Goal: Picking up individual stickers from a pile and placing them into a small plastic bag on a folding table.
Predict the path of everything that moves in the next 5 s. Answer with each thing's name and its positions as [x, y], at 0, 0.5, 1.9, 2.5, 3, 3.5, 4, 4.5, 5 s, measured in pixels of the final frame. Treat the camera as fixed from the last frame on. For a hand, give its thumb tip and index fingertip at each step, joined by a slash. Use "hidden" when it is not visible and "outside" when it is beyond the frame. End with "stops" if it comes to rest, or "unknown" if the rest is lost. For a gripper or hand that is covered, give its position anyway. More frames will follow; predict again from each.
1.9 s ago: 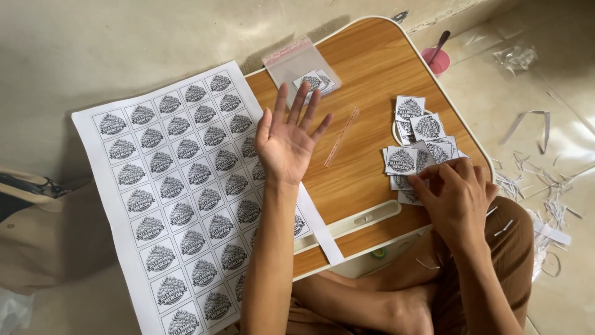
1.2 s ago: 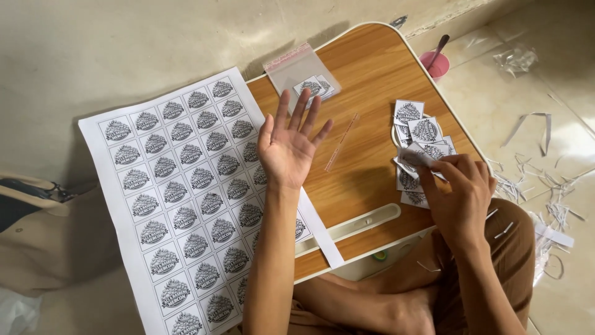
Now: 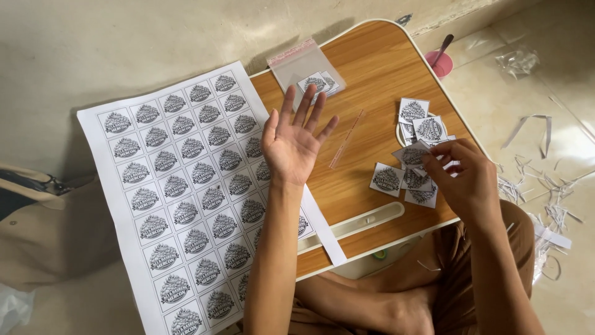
square printed logo sticker: [413, 154] hidden [385, 133] [366, 131] [350, 139] [346, 139] [344, 142] [348, 135] [351, 134]
right hand: [425, 162]/[430, 156] [409, 178]/[380, 149] [388, 136]/[387, 126] [378, 135]/[379, 126] [359, 142]/[363, 122] [356, 143]/[357, 125] [357, 141]/[356, 117] [361, 136]/[362, 110] [364, 136]/[362, 108]

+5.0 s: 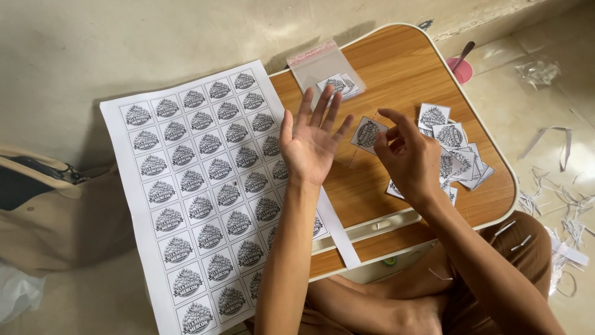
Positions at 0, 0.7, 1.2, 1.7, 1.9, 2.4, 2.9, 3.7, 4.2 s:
square printed logo sticker: [369, 135] [364, 134] [368, 133] [361, 138] [359, 139] [360, 139] [349, 133] [337, 130] [339, 125]
clear plastic bag with thin red strip: [363, 141] [358, 143] [362, 142] [358, 141] [357, 142] [357, 142] [347, 136] [327, 128] [328, 124]
left hand: [287, 109]/[310, 89] [288, 109]/[313, 89] [286, 110]/[311, 90] [286, 112]/[309, 91] [287, 112]/[310, 91] [288, 112]/[312, 90] [303, 112]/[320, 91] [319, 112]/[322, 92] [343, 122]/[337, 100]
right hand: [382, 137]/[381, 110] [376, 133]/[378, 111] [379, 134]/[380, 112] [372, 142]/[379, 111] [370, 142]/[379, 115] [371, 141]/[377, 113] [357, 137]/[367, 109] [393, 123]/[364, 121] [391, 119]/[354, 119]

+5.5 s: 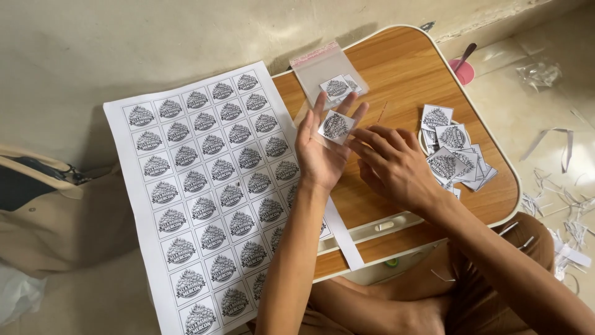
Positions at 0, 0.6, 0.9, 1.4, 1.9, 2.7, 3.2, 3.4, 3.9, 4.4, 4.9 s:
square printed logo sticker: [336, 127] [336, 125] [337, 119] [341, 117] [337, 114] [368, 118] [365, 111] [363, 110] [361, 111] [358, 113] [359, 116]
clear plastic bag with thin red strip: [330, 128] [332, 130] [332, 126] [336, 124] [335, 122] [386, 109] [385, 103] [384, 103] [382, 104] stops
left hand: [309, 110]/[323, 93] [310, 110]/[330, 94] [313, 111]/[332, 93] [322, 111]/[345, 93] [308, 110]/[329, 89] [349, 120]/[358, 110] [351, 119]/[358, 95] [357, 123]/[354, 92] [362, 125]/[356, 92] stops
right hand: [362, 157]/[350, 141] [352, 169]/[346, 140] [350, 165]/[346, 133] [351, 163]/[346, 127] [369, 141]/[364, 126] [398, 120]/[394, 114] [410, 104]/[398, 100] [409, 107]/[395, 104] [405, 105]/[392, 105] [401, 106]/[387, 101] [392, 113]/[384, 105]

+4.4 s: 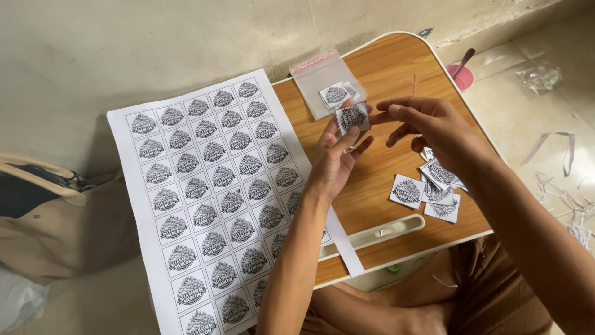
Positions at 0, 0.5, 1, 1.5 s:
left hand: [357, 126]/[349, 99] [359, 127]/[351, 99] [363, 132]/[355, 104] [346, 120]/[353, 107]
right hand: [394, 111]/[381, 106] [386, 118]/[378, 110] [384, 119]/[376, 113] [394, 111]/[388, 109]

